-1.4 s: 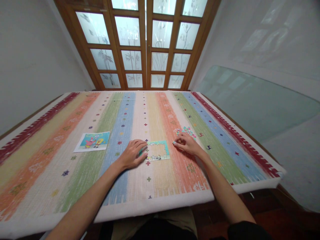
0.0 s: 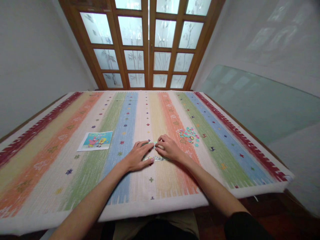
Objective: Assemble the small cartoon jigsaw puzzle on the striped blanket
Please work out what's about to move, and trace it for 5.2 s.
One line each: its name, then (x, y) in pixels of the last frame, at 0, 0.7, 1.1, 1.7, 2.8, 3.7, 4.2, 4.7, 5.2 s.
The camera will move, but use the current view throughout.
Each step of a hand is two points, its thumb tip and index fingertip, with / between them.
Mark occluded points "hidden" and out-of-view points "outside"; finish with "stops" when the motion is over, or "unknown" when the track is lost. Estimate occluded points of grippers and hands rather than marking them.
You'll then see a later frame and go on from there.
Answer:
small multicolored jigsaw piece: hidden hidden hidden hidden (191, 135) (168, 140) (156, 149) (153, 154) (153, 155)
right hand: (156, 148)/(155, 148) (157, 148)/(155, 148) (158, 147)/(155, 148) (180, 133)/(178, 134) (192, 134)/(191, 136) (168, 141)/(169, 141) (157, 152)/(156, 152) (154, 154)/(152, 155) (154, 154)/(153, 156)

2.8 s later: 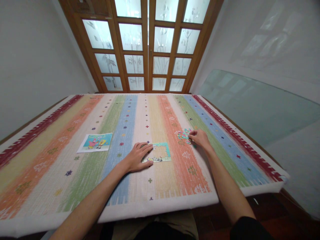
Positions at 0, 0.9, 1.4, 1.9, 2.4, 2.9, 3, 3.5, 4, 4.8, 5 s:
small multicolored jigsaw piece: (189, 137) (167, 142) (155, 150) (152, 155) (152, 156) stops
right hand: (190, 136)/(190, 138) (166, 142)/(168, 143) (156, 153)/(155, 154) (153, 155)/(151, 156) (153, 156)/(152, 157) (167, 163)/(162, 143) (167, 164)/(162, 143) (166, 162)/(162, 143) (166, 162)/(162, 143) (193, 133)/(192, 134) (192, 134)/(191, 135)

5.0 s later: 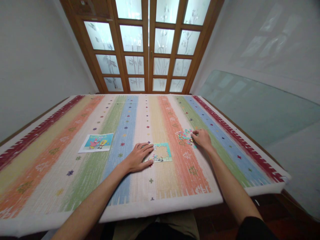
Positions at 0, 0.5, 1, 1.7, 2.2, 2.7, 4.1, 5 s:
small blue and white jigsaw piece: (191, 135) (176, 135) (156, 147) stops
left hand: (152, 161)/(156, 150) (153, 162)/(155, 150) (153, 162)/(156, 150) (153, 162)/(156, 150) (153, 162)/(156, 150) (152, 161)/(156, 150) (150, 154)/(153, 151) (148, 151)/(150, 150)
right hand: (193, 134)/(191, 136) (177, 136)/(175, 135) (158, 148)/(157, 148) (158, 148)/(157, 149) (160, 148)/(156, 149) (184, 139)/(182, 139) (193, 141)/(191, 141) (189, 136)/(187, 135)

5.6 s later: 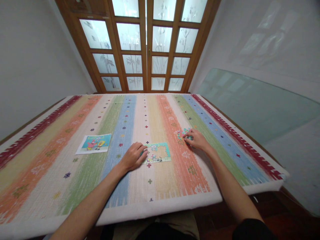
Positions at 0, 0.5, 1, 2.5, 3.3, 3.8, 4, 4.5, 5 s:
small pink and blue jigsaw piece: (184, 137) (184, 138) (182, 138) (182, 143) (155, 150) (153, 152) (153, 152) (153, 152) hidden
left hand: (146, 152)/(149, 151) (146, 152)/(148, 151) (147, 152)/(148, 151) (147, 153)/(149, 152) (148, 162)/(153, 157) (149, 165)/(153, 160) (149, 166)/(153, 160) (150, 165)/(153, 160) (149, 166)/(155, 157)
right hand: (185, 139)/(183, 139) (185, 140)/(184, 140) (183, 138)/(185, 139) (183, 146)/(185, 145) (156, 152)/(157, 151) (154, 152)/(154, 152) (154, 153)/(153, 152) (154, 153)/(154, 153) (177, 135)/(172, 135)

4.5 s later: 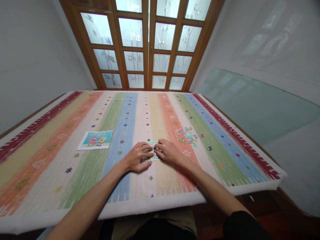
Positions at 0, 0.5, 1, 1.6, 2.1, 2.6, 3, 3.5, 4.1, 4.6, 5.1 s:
small cartoon-patterned jigsaw piece: hidden hidden hidden hidden (180, 137) (180, 133) (170, 142) (158, 152) stops
left hand: (151, 162)/(155, 158) (151, 164)/(157, 154) stops
right hand: (155, 151)/(155, 151) (178, 134)/(174, 133) (183, 143)/(181, 141) (182, 141)/(178, 141) (182, 139)/(180, 139) (180, 136)/(179, 135) (170, 144)/(169, 143) (159, 155)/(156, 155) stops

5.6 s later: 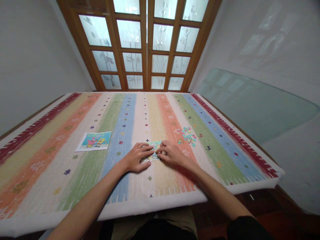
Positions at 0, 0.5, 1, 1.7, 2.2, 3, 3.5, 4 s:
right hand: (158, 154)/(156, 155) (181, 134)/(177, 134) (196, 134)/(196, 135) (195, 142)/(196, 143) (197, 138)/(194, 137) (196, 134)/(191, 133) (192, 129)/(187, 128) (189, 131)/(186, 130)

